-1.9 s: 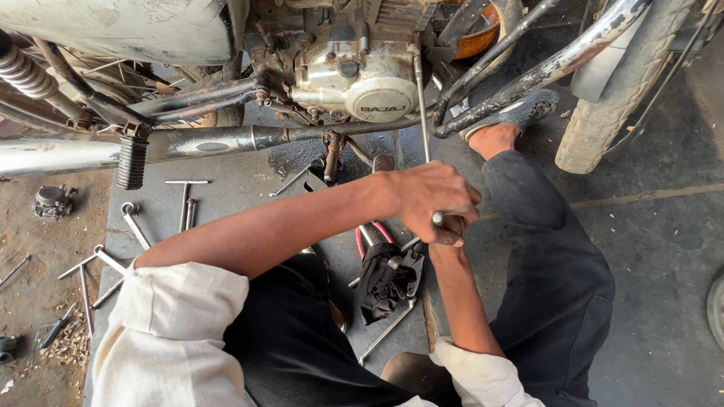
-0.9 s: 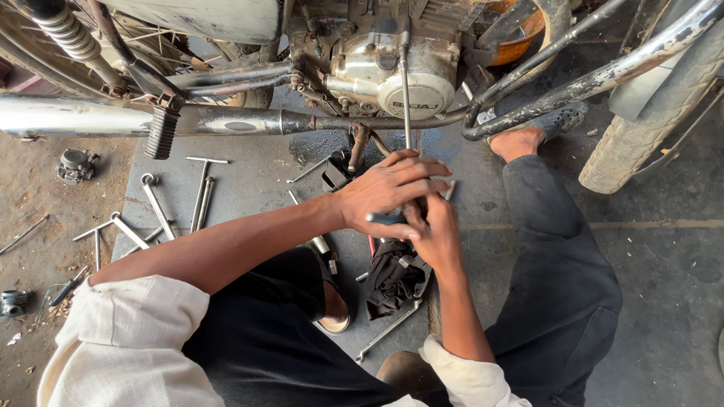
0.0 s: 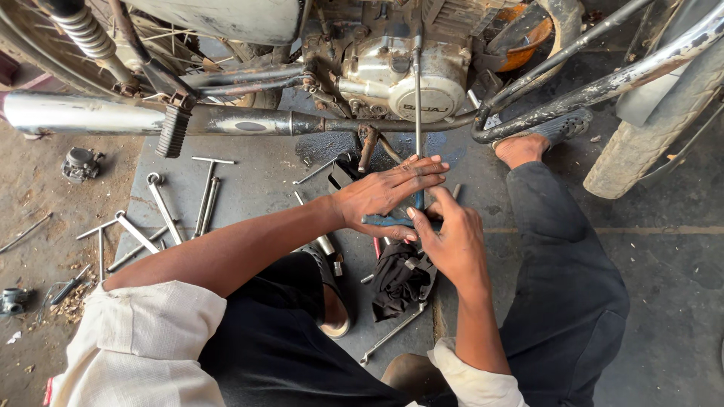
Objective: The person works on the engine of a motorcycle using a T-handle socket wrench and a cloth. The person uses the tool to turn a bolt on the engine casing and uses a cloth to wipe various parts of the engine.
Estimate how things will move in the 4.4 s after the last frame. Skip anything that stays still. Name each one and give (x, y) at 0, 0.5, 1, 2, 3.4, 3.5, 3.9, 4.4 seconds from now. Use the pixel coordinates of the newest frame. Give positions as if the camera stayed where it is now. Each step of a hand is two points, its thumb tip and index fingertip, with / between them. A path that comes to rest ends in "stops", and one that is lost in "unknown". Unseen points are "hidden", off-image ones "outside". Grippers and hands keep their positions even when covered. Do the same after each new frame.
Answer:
long T-handle socket wrench with blue grip: (419, 149) (414, 143) (432, 124) (424, 133) (412, 140) (410, 142) (412, 148) (414, 147)
left hand: (414, 243)/(442, 177) (409, 236)/(441, 175) (444, 217)/(468, 153) (416, 177)/(431, 155) (385, 217)/(426, 174) (373, 241)/(420, 185) (396, 250)/(419, 202) (401, 230)/(412, 211)
right hand: (412, 209)/(424, 188) (407, 231)/(419, 194) (428, 205)/(435, 175) (439, 192)/(416, 183) (411, 205)/(412, 214) (408, 205)/(412, 216) (416, 205)/(422, 226) (438, 213)/(420, 225)

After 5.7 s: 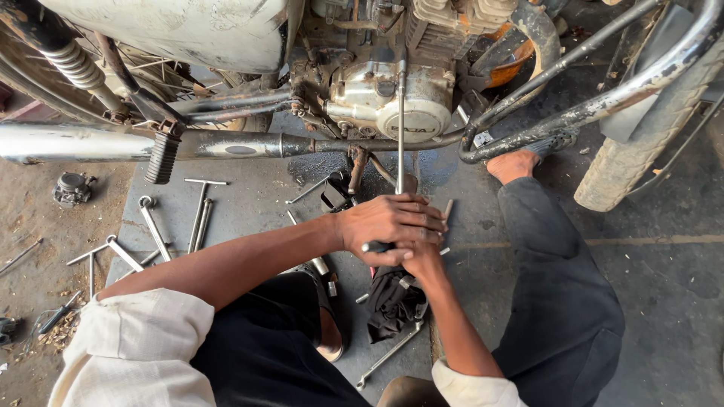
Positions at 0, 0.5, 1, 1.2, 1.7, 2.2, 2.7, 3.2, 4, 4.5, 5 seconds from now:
long T-handle socket wrench with blue grip: (400, 170) (402, 169) (398, 172) (393, 169) (373, 172) (382, 168) (375, 166) (365, 172) (431, 175) (459, 177) (455, 180)
left hand: (407, 254)/(442, 239) (407, 255)/(433, 239) (413, 259)/(417, 247) (405, 257)/(402, 243) (396, 256)/(402, 243) (389, 260)/(409, 197) (378, 262)/(395, 195) (377, 268)/(383, 234) (436, 297)/(446, 247) (458, 288)/(510, 242) (485, 264)/(483, 258)
right hand: (388, 234)/(396, 209) (387, 221)/(396, 202) (408, 224)/(392, 215) (405, 221)/(393, 213) (379, 221)/(381, 207) (385, 224)/(396, 231) (375, 225)/(384, 227) (364, 229)/(360, 209) (411, 240)/(416, 211) (450, 227)/(448, 209) (458, 227)/(452, 216)

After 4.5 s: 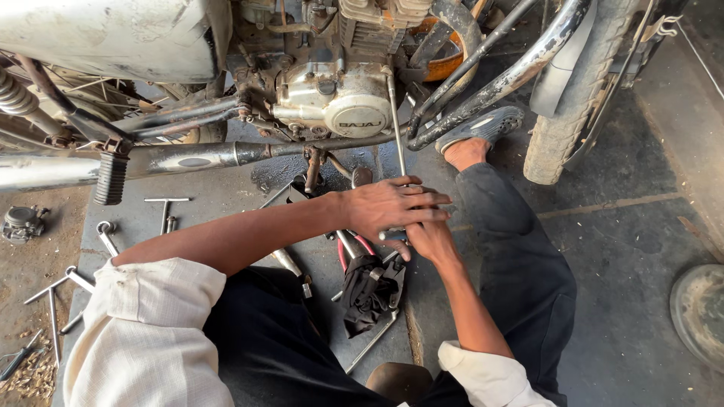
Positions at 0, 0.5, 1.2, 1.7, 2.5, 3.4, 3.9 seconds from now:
long T-handle socket wrench with blue grip: (402, 163) (403, 167) (404, 183) (400, 185) (400, 186) (397, 179) (403, 179)
left hand: (405, 265)/(446, 215) (432, 240)/(429, 235) (397, 280)/(439, 243) (395, 272)/(428, 233) (383, 272)/(431, 241) (404, 263)/(402, 231) (430, 263)/(416, 234)
right hand: (405, 213)/(403, 197) (417, 214)/(411, 204) (407, 241)/(404, 221) (400, 226)/(398, 218) (397, 225)/(403, 217) (386, 229)/(388, 216) (397, 226)/(398, 219)

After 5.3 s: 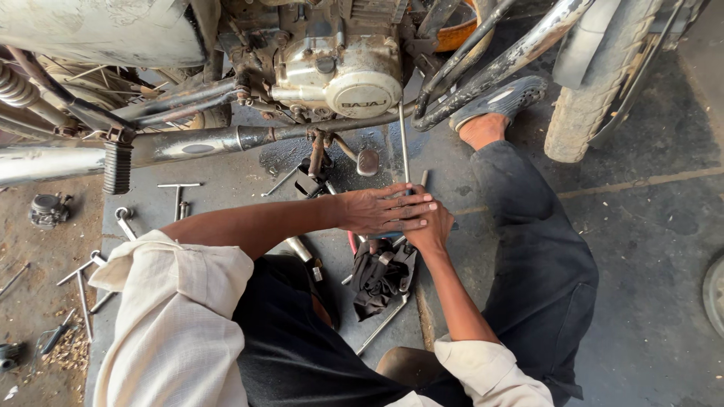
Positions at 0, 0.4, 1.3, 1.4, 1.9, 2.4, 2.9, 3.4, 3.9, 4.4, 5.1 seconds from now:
long T-handle socket wrench with blue grip: (406, 170) (403, 171) (401, 174) (400, 174) (402, 174) (392, 176) (282, 163) (274, 163) (264, 161) (277, 159) (270, 155)
left hand: (370, 257)/(425, 223) (366, 253)/(423, 222) (396, 254)/(434, 225) (395, 253)/(434, 226) (391, 256)/(433, 228) (354, 236)/(402, 208) (275, 152)/(288, 123) (274, 179)/(279, 130) (271, 262)/(292, 217) (272, 244)/(275, 227) (291, 243)/(281, 224)
right hand: (406, 207)/(410, 192) (404, 207)/(407, 208) (397, 212)/(406, 201) (400, 210)/(406, 200) (401, 199)/(405, 195) (376, 233)/(381, 230) (274, 205)/(279, 198) (269, 244)/(280, 168) (254, 241)/(257, 212) (282, 238)/(284, 225) (283, 222)/(289, 195)

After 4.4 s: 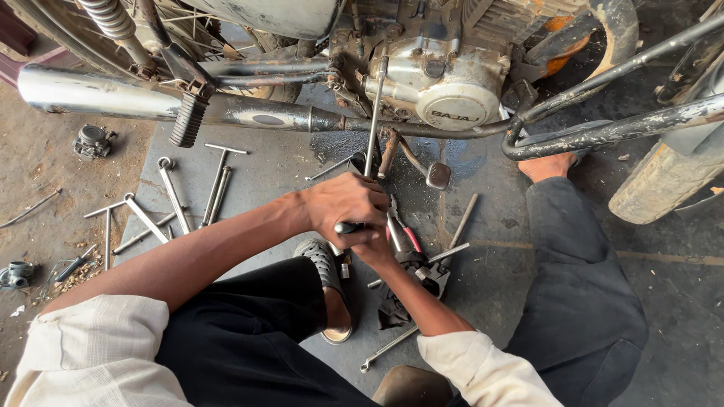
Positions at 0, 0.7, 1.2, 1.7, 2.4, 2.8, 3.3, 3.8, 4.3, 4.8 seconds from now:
long T-handle socket wrench with blue grip: (370, 154) (377, 151) (428, 150) (407, 156) (406, 159) (419, 155) (418, 152) (410, 152) (427, 151) (488, 164)
left hand: (362, 241)/(367, 224) (400, 249)/(388, 226) (456, 253)/(441, 233) (432, 248)/(427, 233) (411, 252)/(439, 211) (428, 240)/(456, 196) (419, 238)/(457, 215) (405, 238)/(444, 218) (428, 243)/(464, 223) (519, 289)/(572, 270)
right hand: (345, 231)/(348, 218) (361, 218)/(369, 191) (400, 217)/(413, 190) (383, 230)/(385, 215) (401, 247)/(413, 223) (411, 232)/(416, 201) (408, 237)/(417, 190) (399, 242)/(402, 214) (413, 228)/(418, 209) (471, 259)/(488, 224)

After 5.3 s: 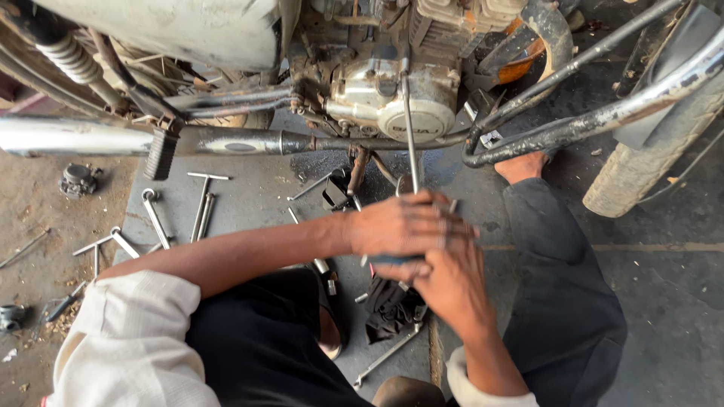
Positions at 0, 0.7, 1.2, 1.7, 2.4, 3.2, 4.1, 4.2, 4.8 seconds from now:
long T-handle socket wrench with blue grip: (413, 170) (401, 166) (397, 167) (383, 183) (332, 190) stops
left hand: (435, 269)/(471, 242) (408, 261)/(443, 227) (390, 257)/(431, 240) (379, 274)/(418, 228) (329, 203)/(343, 192) (319, 216)/(335, 209) (317, 211)/(338, 206) (307, 252)/(334, 233) (322, 265)/(330, 263)
right hand: (413, 263)/(416, 234) (380, 258)/(401, 220) (394, 252)/(395, 225) (371, 260)/(390, 240) (332, 240)/(340, 208) (316, 235)/(316, 219) (317, 242)/(331, 223) (319, 243)/(330, 225) (315, 247)/(322, 233)

